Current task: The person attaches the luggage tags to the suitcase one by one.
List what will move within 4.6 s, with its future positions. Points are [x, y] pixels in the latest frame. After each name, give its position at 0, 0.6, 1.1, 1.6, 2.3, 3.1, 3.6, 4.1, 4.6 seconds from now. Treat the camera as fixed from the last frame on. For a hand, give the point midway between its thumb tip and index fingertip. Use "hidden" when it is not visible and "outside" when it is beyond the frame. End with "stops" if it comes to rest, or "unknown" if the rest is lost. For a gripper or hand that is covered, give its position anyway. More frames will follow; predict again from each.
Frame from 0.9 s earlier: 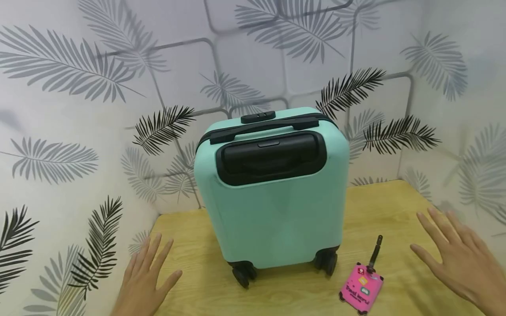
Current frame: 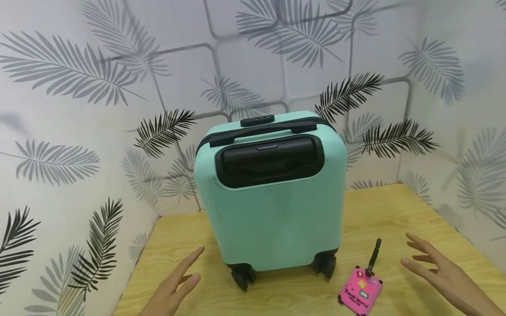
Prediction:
pink luggage tag with black strap: [361, 291] [361, 291] [361, 291] [361, 291] [357, 294] [357, 291] [353, 285] [345, 282] [342, 286]
left hand: [209, 249] [226, 255] [238, 254] [249, 253] [257, 251] [271, 251] [282, 249] [300, 243] [321, 244]
right hand: [394, 236] [381, 247] [372, 255] [360, 260] [354, 267] [356, 260] [351, 253] [345, 247] [340, 248]

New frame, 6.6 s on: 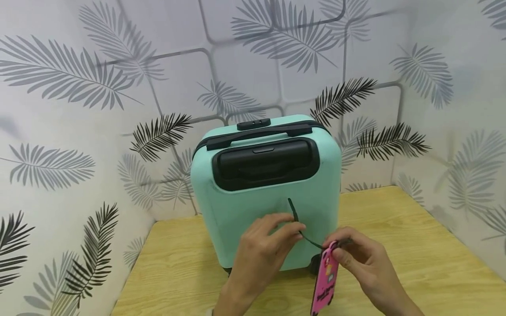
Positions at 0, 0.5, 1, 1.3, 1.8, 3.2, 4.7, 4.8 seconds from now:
pink luggage tag with black strap: [326, 277] [322, 258] [317, 242] [314, 228] [305, 204] [288, 158] stops
left hand: [301, 228] [294, 215] [288, 192] [286, 180] [278, 164] [269, 143] stops
right hand: [324, 237] [321, 220] [316, 203] [314, 191] [306, 171] [291, 131] [286, 135] [286, 134]

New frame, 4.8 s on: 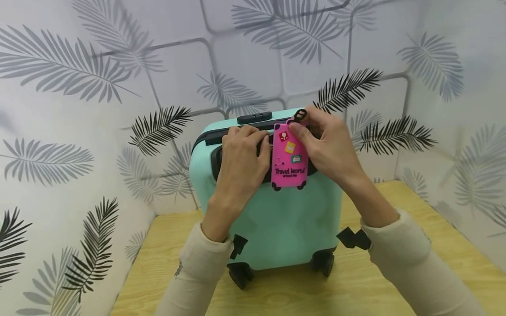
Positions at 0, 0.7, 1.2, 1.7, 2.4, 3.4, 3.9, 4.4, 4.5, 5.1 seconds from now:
pink luggage tag with black strap: [290, 154] [288, 154] [289, 155] [288, 161] [282, 166] [279, 169] [273, 164] [268, 161] [269, 158] [265, 154]
left hand: [270, 139] [252, 120] [255, 130] [263, 121] [257, 118] [258, 116] [260, 121] [258, 120] [255, 118] [250, 116]
right hand: [288, 129] [287, 130] [288, 130] [281, 136] [272, 146] [270, 142] [269, 136] [266, 131] [266, 130] [263, 126]

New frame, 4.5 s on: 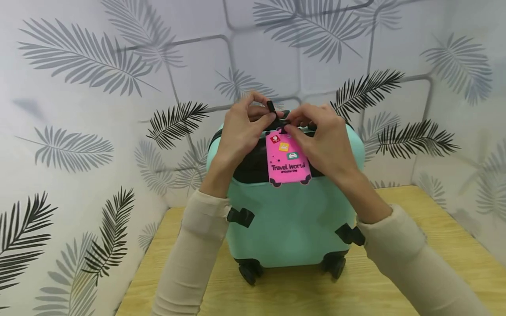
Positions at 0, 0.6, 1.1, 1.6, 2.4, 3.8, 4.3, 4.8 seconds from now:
left hand: [275, 115] [270, 113] [270, 118] [274, 119] [281, 127] stops

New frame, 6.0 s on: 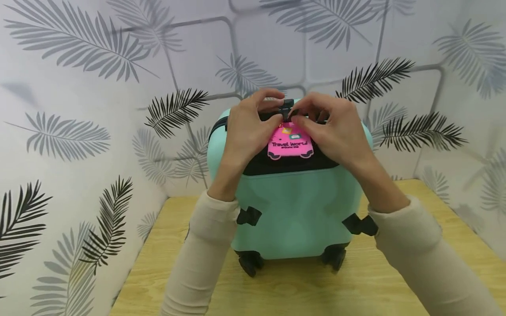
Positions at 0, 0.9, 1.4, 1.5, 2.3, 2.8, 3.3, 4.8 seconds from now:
right hand: [291, 120] [288, 120] [287, 120] [287, 120] [291, 123] [291, 115] [287, 106] [288, 99]

